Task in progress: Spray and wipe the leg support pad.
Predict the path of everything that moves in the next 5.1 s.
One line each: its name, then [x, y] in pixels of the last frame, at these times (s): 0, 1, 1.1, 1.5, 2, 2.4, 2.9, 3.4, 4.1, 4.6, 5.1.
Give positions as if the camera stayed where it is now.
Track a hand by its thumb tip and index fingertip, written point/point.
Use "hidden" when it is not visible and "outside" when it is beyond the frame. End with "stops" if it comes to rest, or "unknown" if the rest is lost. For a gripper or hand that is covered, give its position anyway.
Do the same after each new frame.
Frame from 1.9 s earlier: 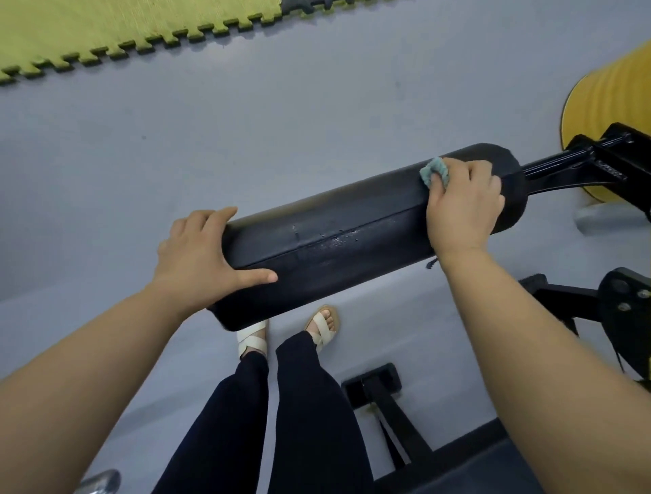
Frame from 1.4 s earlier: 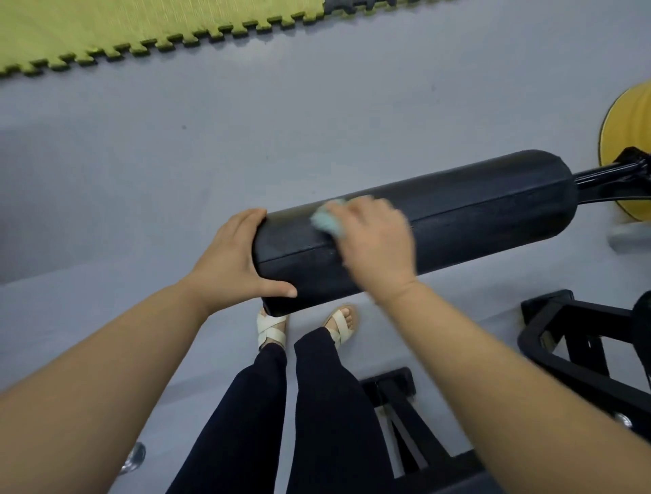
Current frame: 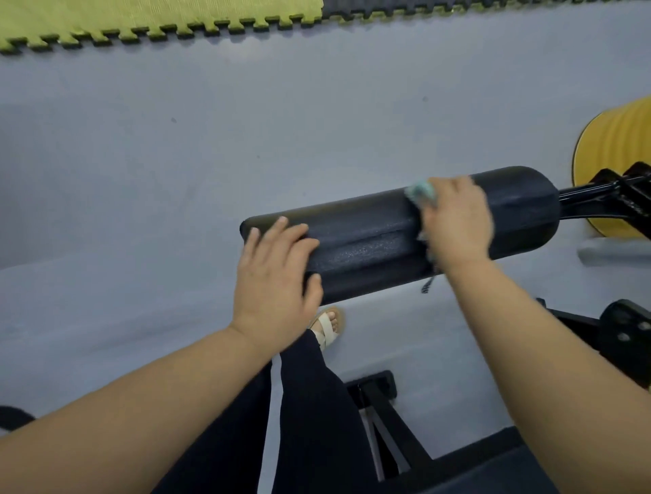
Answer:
light teal cleaning cloth: [421, 196] [398, 210] [410, 212] [457, 192] [533, 190] [421, 210] [368, 224] [480, 183] [426, 186] [460, 185] [399, 203]
left hand: [313, 273]/[308, 246] [411, 245]/[392, 190] [415, 250]/[393, 191] [414, 260]/[392, 198] [393, 270]/[393, 229] [382, 263]/[357, 195] [386, 272]/[356, 205] [384, 273]/[359, 204] [384, 273]/[360, 203] [320, 260]/[277, 203] [256, 237]/[253, 214]
right hand: [423, 192]/[433, 182] [404, 208]/[400, 207] [422, 216]/[415, 210] [462, 188]/[461, 192] [537, 185]/[540, 187] [433, 214]/[426, 208] [379, 230]/[378, 222] [483, 178]/[490, 183] [437, 181]/[439, 180] [465, 182]/[471, 184] [404, 210]/[404, 198]

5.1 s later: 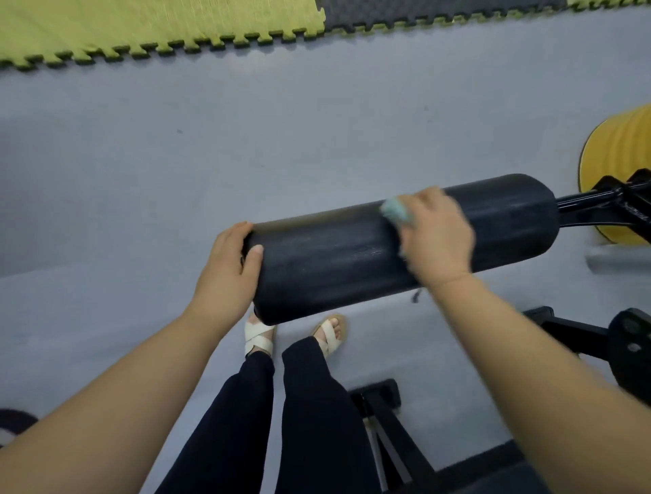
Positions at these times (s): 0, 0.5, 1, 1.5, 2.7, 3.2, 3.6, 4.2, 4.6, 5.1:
light teal cleaning cloth: [396, 211] [250, 262] [277, 236] [390, 212] [520, 197] [508, 197] [387, 227] [511, 194] [474, 190] [534, 194]
left hand: [254, 244]/[252, 221] [220, 227]/[251, 226] [263, 286]/[246, 245] [273, 269]/[262, 248] [411, 259]/[370, 205] [408, 265]/[376, 201] [404, 261]/[377, 205] [409, 264]/[377, 200] [408, 264]/[379, 197] [385, 260]/[360, 195]
right hand: [401, 217]/[401, 206] [268, 271]/[255, 258] [283, 241]/[286, 233] [395, 214]/[399, 212] [524, 197]/[528, 189] [510, 200]/[514, 192] [392, 239]/[392, 228] [504, 196]/[517, 185] [478, 193]/[483, 184] [549, 195]/[558, 178]

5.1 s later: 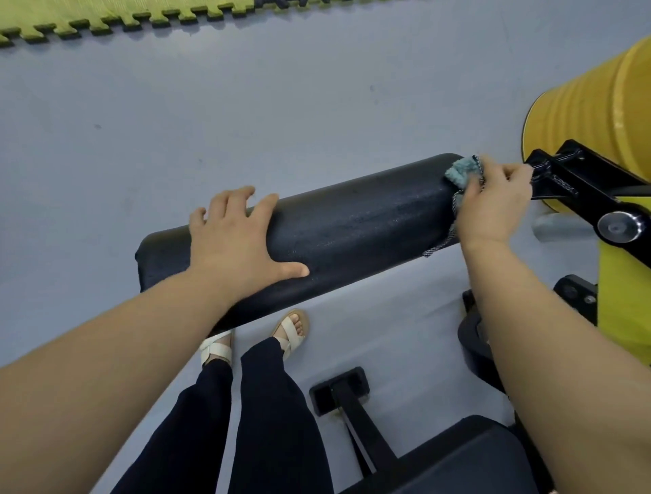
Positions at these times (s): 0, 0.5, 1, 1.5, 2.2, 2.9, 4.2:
light teal cleaning cloth: [463, 174] [391, 188] [244, 239] [213, 233] [164, 246] [155, 238] [343, 210]
left hand: [308, 260]/[278, 190] [311, 272]/[281, 196] [236, 272]/[198, 202] [149, 266]/[157, 240] [153, 255]/[178, 235] [145, 238]/[151, 230] [300, 220]/[276, 200]
right hand: [477, 175]/[485, 156] [402, 189]/[396, 179] [243, 252]/[241, 242] [213, 233]/[217, 229] [179, 239]/[176, 236] [170, 252]/[167, 245] [335, 222]/[335, 212]

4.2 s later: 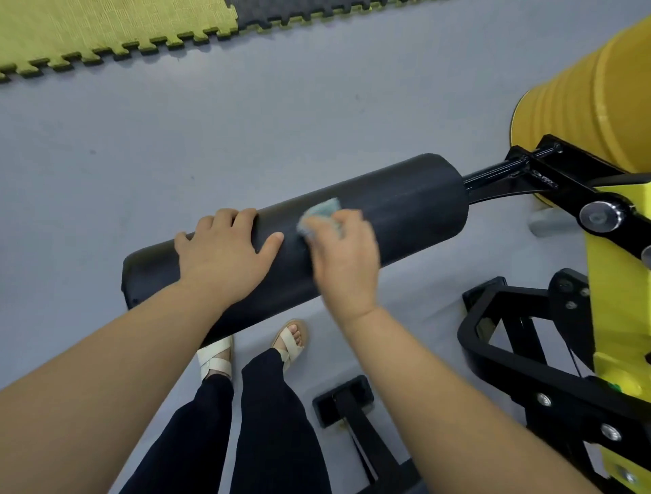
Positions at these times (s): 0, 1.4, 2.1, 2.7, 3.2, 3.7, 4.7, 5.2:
light teal cleaning cloth: [319, 216] [287, 212] [175, 262] [132, 268] [263, 235] [463, 183] [328, 215] [386, 180]
left hand: [276, 229]/[254, 210] [252, 274]/[230, 228] [122, 274]/[134, 246] [115, 285]/[129, 250] [235, 216]/[233, 191] [292, 247]/[271, 214] [240, 272]/[227, 242] [236, 265]/[231, 239]
right hand: [312, 229]/[312, 219] [289, 215]/[285, 210] [193, 276]/[176, 269] [145, 286]/[129, 274] [262, 252]/[253, 241] [460, 177]/[458, 167] [306, 220]/[294, 213] [394, 172]/[384, 169]

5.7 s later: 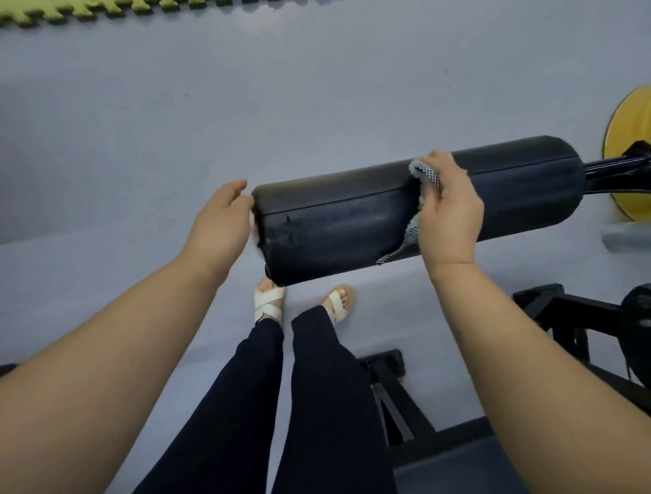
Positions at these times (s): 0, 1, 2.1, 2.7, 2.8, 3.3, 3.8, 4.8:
light teal cleaning cloth: [421, 188] [349, 209] [480, 176] [404, 197] [397, 194] [532, 159] [338, 194] [567, 182]
black cylindrical leg support pad: [415, 209] [407, 208] [411, 208] [406, 205] [408, 206] [406, 208] [406, 209] [399, 211]
left hand: [247, 200]/[253, 177] [257, 181]/[273, 198] [392, 215]/[381, 188] [354, 205]/[348, 189] [343, 197]/[335, 181] [316, 239]/[308, 212] [264, 207]/[252, 179] [380, 230]/[369, 180]
right hand: [429, 182]/[418, 162] [319, 203]/[308, 197] [490, 186]/[475, 172] [369, 203]/[352, 187] [361, 206]/[352, 186] [543, 171]/[526, 151] [370, 208]/[335, 173] [559, 195]/[554, 173]

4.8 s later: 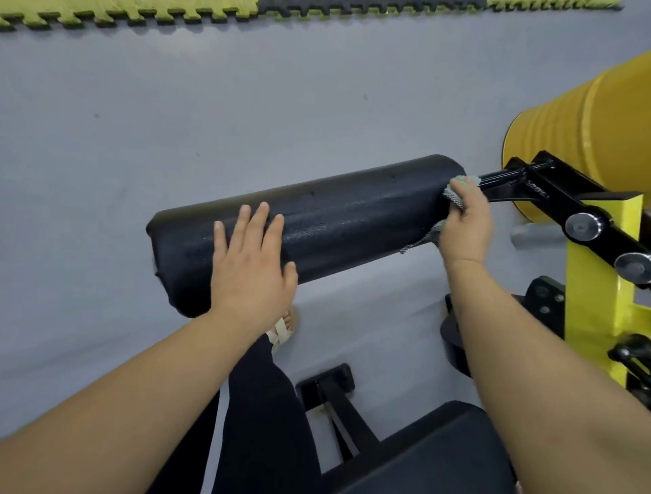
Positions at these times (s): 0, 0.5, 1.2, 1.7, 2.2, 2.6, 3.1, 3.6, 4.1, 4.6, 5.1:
light teal cleaning cloth: [458, 195] [345, 212] [217, 231] [276, 196] [344, 201] [314, 204] [449, 172] [271, 221] [304, 200] [236, 192] [148, 253]
black cylindrical leg support pad: [308, 230] [317, 231] [307, 225] [300, 226] [304, 228] [310, 224] [314, 225] [322, 224] [313, 224] [293, 224] [290, 229]
left hand: [290, 251]/[276, 202] [244, 241]/[242, 214] [128, 221]/[134, 199] [151, 259]/[152, 226] [220, 254]/[218, 225] [262, 221]/[263, 200] [297, 234]/[293, 208] [224, 216]/[216, 199] [151, 229]/[155, 208] [109, 210]/[138, 194] [80, 220]/[84, 196]
right hand: [453, 207]/[447, 187] [354, 239]/[336, 206] [159, 243]/[142, 236] [298, 201]/[275, 174] [369, 193]/[354, 164] [266, 224]/[264, 215] [454, 174]/[449, 155] [263, 229]/[244, 213] [285, 213]/[270, 191] [245, 199]/[228, 168] [148, 232]/[146, 210]

